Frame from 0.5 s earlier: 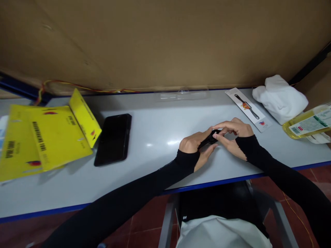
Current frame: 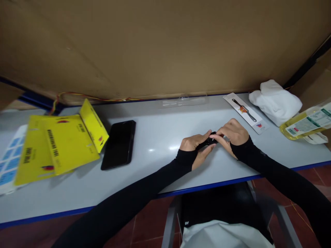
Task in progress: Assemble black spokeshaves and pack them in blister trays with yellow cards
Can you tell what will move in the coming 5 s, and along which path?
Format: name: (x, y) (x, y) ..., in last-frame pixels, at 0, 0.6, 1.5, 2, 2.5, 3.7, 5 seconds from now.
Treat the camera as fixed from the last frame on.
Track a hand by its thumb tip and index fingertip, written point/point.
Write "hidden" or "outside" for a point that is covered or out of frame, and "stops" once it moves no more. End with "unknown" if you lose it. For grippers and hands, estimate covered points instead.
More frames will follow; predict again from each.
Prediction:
small silver thumb screw: hidden (213, 139) (212, 139) (212, 139) (224, 127) (215, 133) (212, 142)
left hand: (213, 144)/(215, 131) (213, 145)/(215, 133) (213, 146)/(214, 133) (214, 146)/(215, 133) (214, 144)/(214, 133) (213, 137)/(210, 130) (211, 135)/(210, 133)
right hand: (212, 135)/(217, 138) (214, 138)/(211, 135) (214, 137)/(217, 140) (213, 137)/(214, 139) (226, 128)/(225, 122) (219, 132)/(216, 129) (220, 147)/(215, 147)

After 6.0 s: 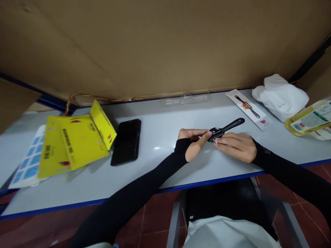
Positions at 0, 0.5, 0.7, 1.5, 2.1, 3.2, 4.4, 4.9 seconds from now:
black spokeshave: (215, 134) (214, 133) (214, 133) (216, 139) (215, 139) (215, 141) (215, 138) (215, 137)
small silver thumb screw: (214, 141) (214, 140) (214, 140) (213, 136) stops
left hand: (213, 133)/(212, 133) (212, 132)/(212, 131) (212, 131)/(212, 131) (214, 136)/(215, 137) (217, 146)/(213, 131) (218, 147)/(211, 136) (214, 139)/(212, 133) (213, 139)/(213, 134)
right hand: (222, 148)/(214, 148) (221, 147)/(215, 147) (220, 144)/(215, 143) (214, 134)/(213, 135) (219, 133)/(212, 135) (216, 131)/(215, 138) (219, 131)/(214, 135) (219, 133)/(217, 137)

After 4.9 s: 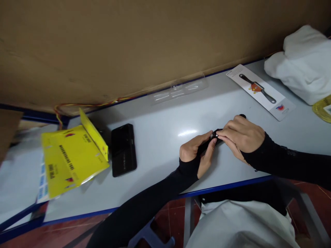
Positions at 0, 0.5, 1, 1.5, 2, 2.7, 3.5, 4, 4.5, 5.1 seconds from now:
small silver thumb screw: (216, 134) (217, 135) (217, 138) (215, 136) (214, 137) (216, 135) (225, 123) (217, 134) (215, 133) (211, 137)
left hand: (215, 141)/(214, 134) (216, 142)/(216, 134) (215, 141)/(214, 133) (227, 151)/(216, 132) (223, 148)/(217, 132) (219, 144)/(216, 133) (218, 142)/(217, 133) (217, 142)/(217, 132) (223, 146)/(215, 131) (221, 146)/(216, 132)
right hand: (221, 134)/(220, 136) (220, 138)/(220, 138) (217, 135)/(220, 138) (217, 135)/(226, 139) (217, 135)/(217, 137) (220, 135)/(218, 136) (225, 124)/(225, 124) (218, 135)/(218, 136) (218, 129)/(219, 134) (218, 134)/(210, 134)

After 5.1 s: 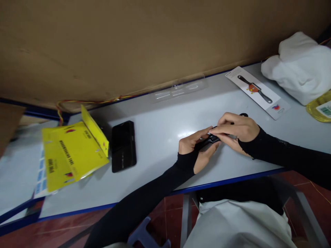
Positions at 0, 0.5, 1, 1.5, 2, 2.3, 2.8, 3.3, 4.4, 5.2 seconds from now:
small silver thumb screw: (209, 133) (217, 132) (215, 134) (216, 134) (213, 134) (215, 134) (215, 133) (216, 132) (215, 132) (213, 132)
right hand: (216, 130)/(209, 130) (213, 137)/(212, 131) (214, 135)/(216, 136) (218, 133)/(223, 139) (219, 134)/(215, 137) (218, 133)/(222, 137) (218, 132)/(227, 139) (225, 141)/(219, 136) (223, 136)/(218, 136) (225, 134)/(213, 134)

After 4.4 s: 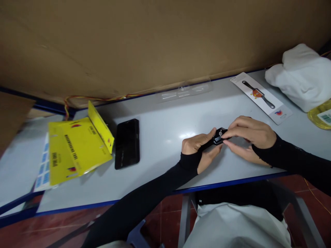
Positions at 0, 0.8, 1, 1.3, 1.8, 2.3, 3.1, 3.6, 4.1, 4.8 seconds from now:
small silver thumb screw: (220, 134) (218, 133) (217, 133) (216, 133) (215, 132) (220, 127) (220, 127) (217, 131) stops
left hand: (220, 145)/(219, 130) (220, 143)/(219, 129) (221, 144)/(222, 130) (221, 142)/(220, 127) (220, 140)/(220, 127) (219, 139)/(218, 125) (218, 138)/(217, 124) (220, 140)/(220, 125) (219, 138)/(217, 124) (218, 138)/(217, 125)
right hand: (228, 137)/(223, 137) (229, 136)/(217, 135) (222, 135)/(224, 133) (222, 137)/(216, 133) (224, 139)/(216, 139) (237, 138)/(213, 124) (236, 137)/(216, 129) (233, 133)/(212, 128) (229, 131)/(215, 129) (225, 132)/(212, 132)

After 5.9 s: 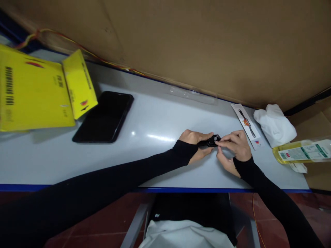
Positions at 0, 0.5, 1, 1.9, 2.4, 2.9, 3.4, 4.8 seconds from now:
black spokeshave: (214, 141) (214, 142) (215, 145) (219, 146) (219, 146) (219, 146) (218, 146) (217, 143)
small silver thumb screw: (216, 138) (216, 139) (216, 141) (221, 144) (220, 144) (220, 144) (219, 144) (216, 141)
left hand: (212, 148)/(214, 135) (212, 149)/(214, 136) (211, 150)/(214, 139) (217, 152)/(216, 145) (215, 153)/(216, 146) (214, 150)/(216, 144) (214, 152)/(216, 144) (216, 145)/(213, 139)
right hand: (221, 146)/(216, 144) (217, 140)/(217, 137) (215, 143)/(218, 141) (223, 148)/(221, 143) (222, 146)/(220, 146) (223, 144)/(221, 146) (222, 144)/(220, 145) (218, 141)/(219, 141)

